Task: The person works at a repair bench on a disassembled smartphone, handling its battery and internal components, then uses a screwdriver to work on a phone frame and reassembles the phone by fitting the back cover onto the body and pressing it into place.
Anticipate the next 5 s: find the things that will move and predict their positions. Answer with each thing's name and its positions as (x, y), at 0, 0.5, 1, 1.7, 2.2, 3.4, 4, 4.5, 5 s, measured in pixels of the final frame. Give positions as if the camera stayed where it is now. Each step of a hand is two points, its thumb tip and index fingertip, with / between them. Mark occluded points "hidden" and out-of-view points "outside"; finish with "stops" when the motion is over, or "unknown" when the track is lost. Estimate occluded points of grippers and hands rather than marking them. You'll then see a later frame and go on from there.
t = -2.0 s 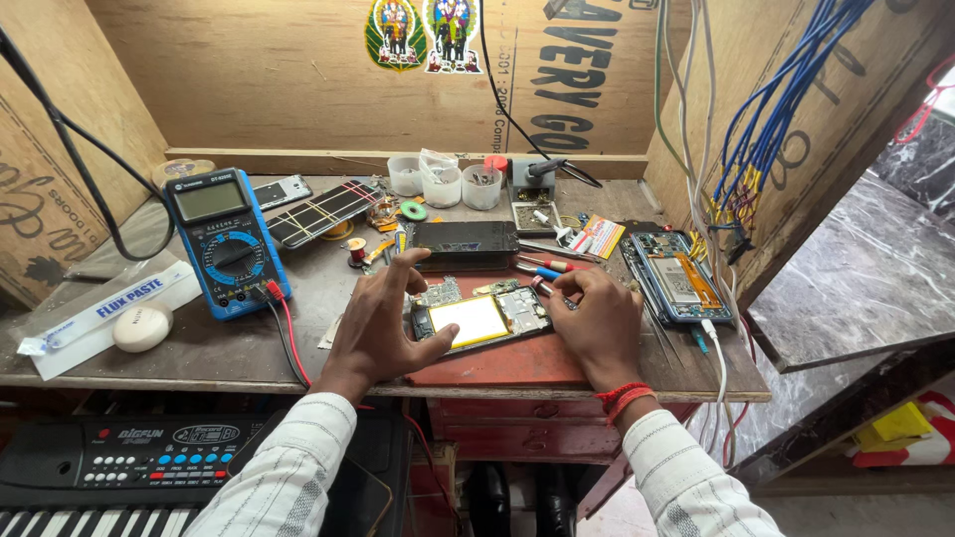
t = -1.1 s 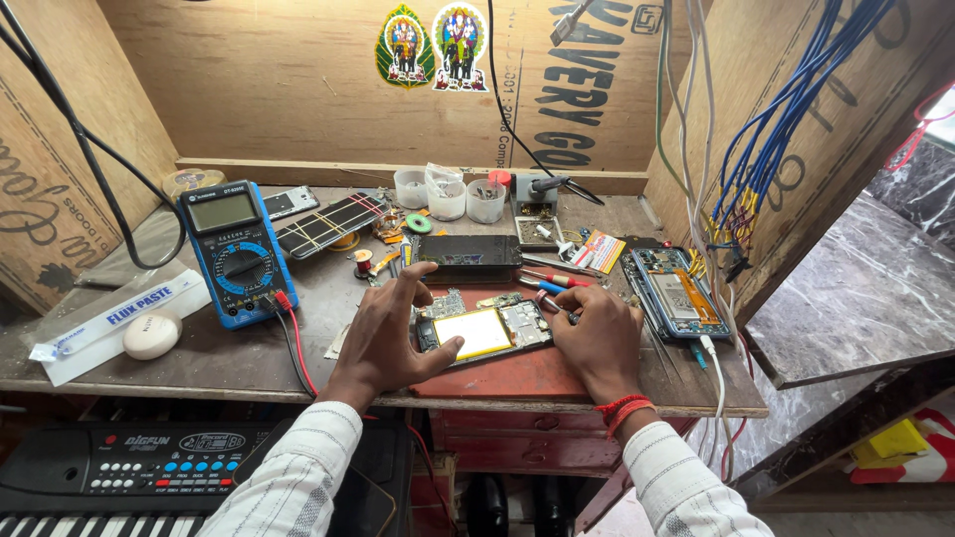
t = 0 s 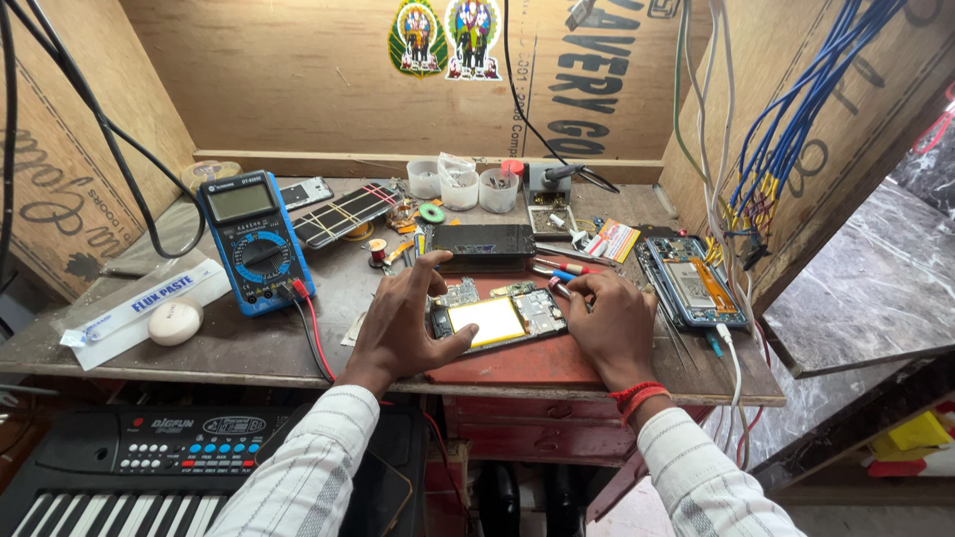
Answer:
left hand: (474, 329)/(448, 255) (473, 329)/(446, 255) (475, 330)/(448, 256) (473, 332)/(446, 256) (472, 332)/(447, 257) (472, 335)/(446, 258) (467, 322)/(441, 256) (375, 212)/(370, 237) (437, 316)/(432, 294)
right hand: (576, 293)/(569, 288) (572, 290)/(571, 287) (572, 294)/(571, 290) (571, 295)/(569, 292) (572, 295)/(568, 292) (569, 297)/(567, 293) (571, 285)/(566, 272) (577, 281)/(580, 262) (603, 272)/(618, 254)

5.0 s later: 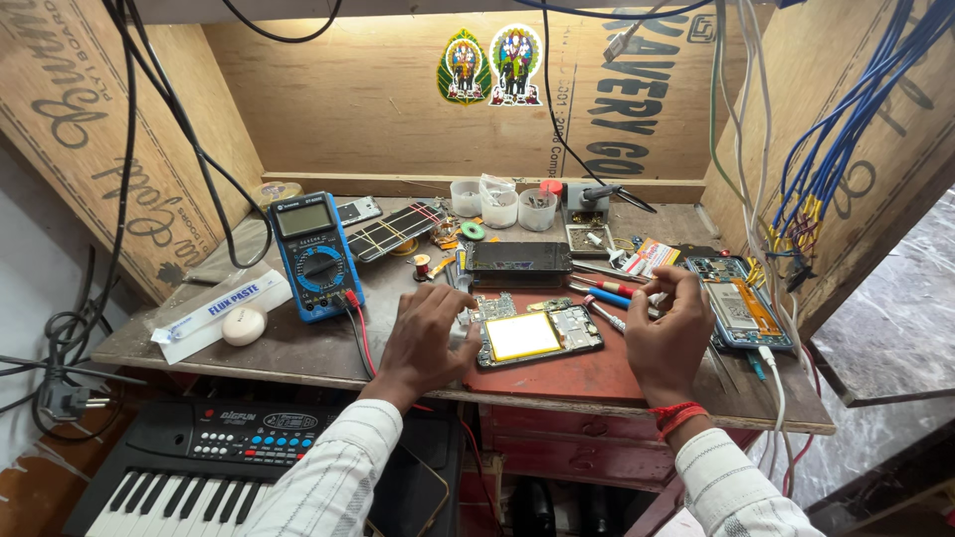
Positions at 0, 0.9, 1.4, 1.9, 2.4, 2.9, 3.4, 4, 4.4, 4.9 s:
left hand: (475, 329)/(471, 308) (495, 371)/(476, 321) (495, 381)/(477, 333) (488, 342)/(474, 303) (477, 335)/(471, 279) (489, 346)/(472, 322) (491, 348)/(474, 331) (493, 350)/(481, 300) (493, 349)/(479, 323) (493, 351)/(479, 329)
right hand: (640, 291)/(656, 273) (608, 313)/(626, 295) (617, 310)/(633, 288) (616, 302)/(628, 289) stops

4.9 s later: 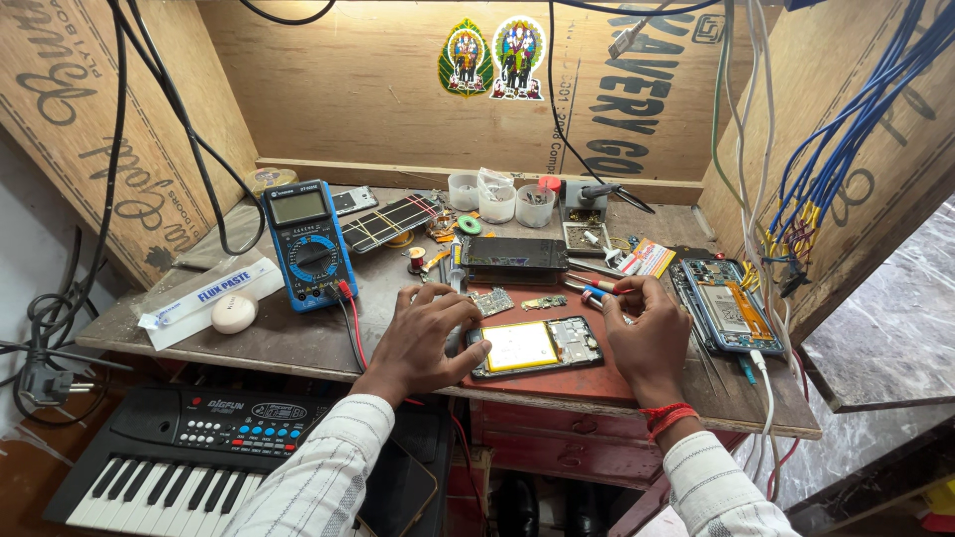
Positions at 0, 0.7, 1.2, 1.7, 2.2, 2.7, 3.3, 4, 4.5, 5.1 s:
left hand: (486, 346)/(473, 324) (483, 344)/(470, 317) (483, 341)/(467, 310) (481, 339)/(463, 303) (482, 337)/(461, 298) (480, 330)/(458, 296) (479, 327)/(455, 294) (478, 324)/(448, 287) (478, 327)/(453, 293) (502, 396)/(475, 311)
right hand: (609, 297)/(619, 289) (594, 309)/(599, 310) stops

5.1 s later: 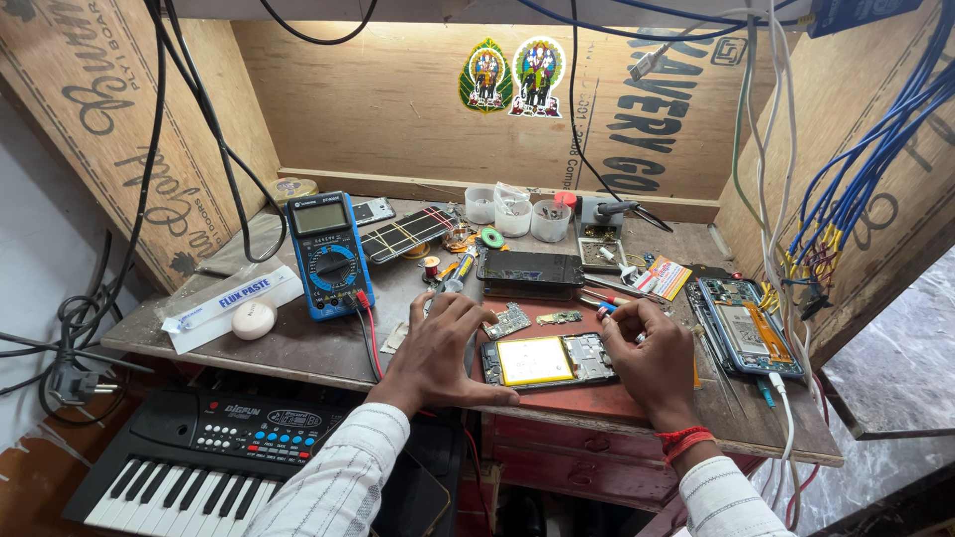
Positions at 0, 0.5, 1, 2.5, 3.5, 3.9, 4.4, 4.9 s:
opened phone with yellow-edged battery: (549, 361) (549, 361) (544, 356) (552, 376) (717, 296) (728, 308) (737, 308) (744, 314)
left hand: (514, 410)/(488, 324) (514, 406)/(485, 341) (511, 395)/(487, 339) (506, 372)/(486, 311) stops
right hand: (608, 319)/(615, 323) (610, 318)/(616, 321) (557, 378)/(567, 322) (564, 412)/(566, 350) (681, 306)/(739, 307) (688, 322)/(744, 313) (708, 323)/(748, 313) (604, 315)/(602, 309)

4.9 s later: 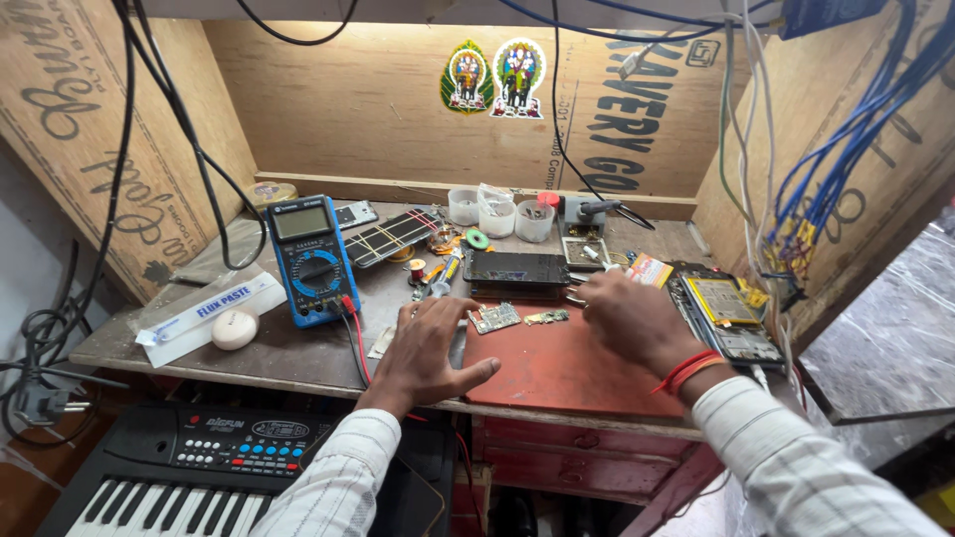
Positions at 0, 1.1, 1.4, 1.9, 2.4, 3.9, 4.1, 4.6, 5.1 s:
black smartphone: (518, 268) (518, 268) (518, 268) (518, 268) (516, 268) (550, 306) (545, 309) (555, 306) (548, 301)
phone motherboard with silver shields: (495, 318) (488, 325) (476, 332) hidden hidden hidden hidden hidden (425, 325)
small narrow circuit board: (546, 316) (486, 329) hidden hidden hidden hidden hidden hidden hidden
left hand: (495, 366)/(472, 307) (495, 364)/(467, 282) (496, 354)/(445, 265) (498, 353)/(439, 263) (500, 352)/(445, 264) (503, 377)/(447, 265) (501, 375)/(445, 266) (509, 356)/(463, 264) (556, 373)/(521, 284)
right hand: (589, 313)/(587, 308) (506, 335)/(498, 320) (487, 346)/(490, 320) (443, 342)/(435, 324) (501, 287)/(500, 256) (541, 345)/(545, 290) (541, 351)/(547, 285) (550, 335)/(551, 291) (557, 323)/(544, 297)

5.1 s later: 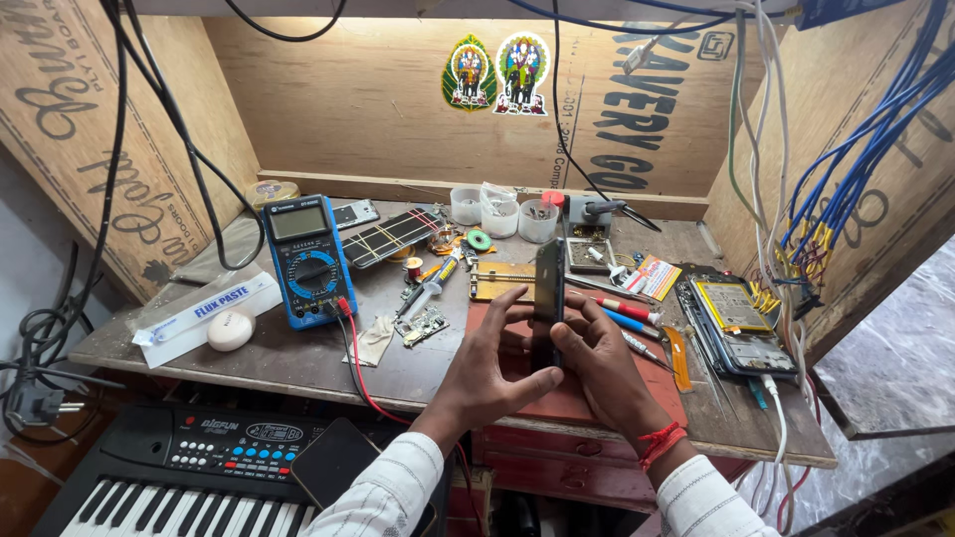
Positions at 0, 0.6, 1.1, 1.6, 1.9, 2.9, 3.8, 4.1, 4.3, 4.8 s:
left hand: (556, 379)/(522, 286) (541, 377)/(542, 312) (540, 386)/(541, 309) (538, 389)/(538, 320) (533, 386)/(535, 326) (535, 379)/(533, 300) (522, 388)/(521, 306) (522, 388)/(523, 306) (523, 382)/(528, 314) (520, 379)/(534, 303)
right hand: (559, 327)/(546, 299) (556, 325)/(551, 298) (548, 332)/(556, 289) (543, 344)/(555, 289) (537, 349)/(553, 289) (541, 340)/(554, 283) (530, 355)/(548, 283) (529, 352)/(553, 281) (530, 347)/(553, 281) (534, 344)/(557, 279)

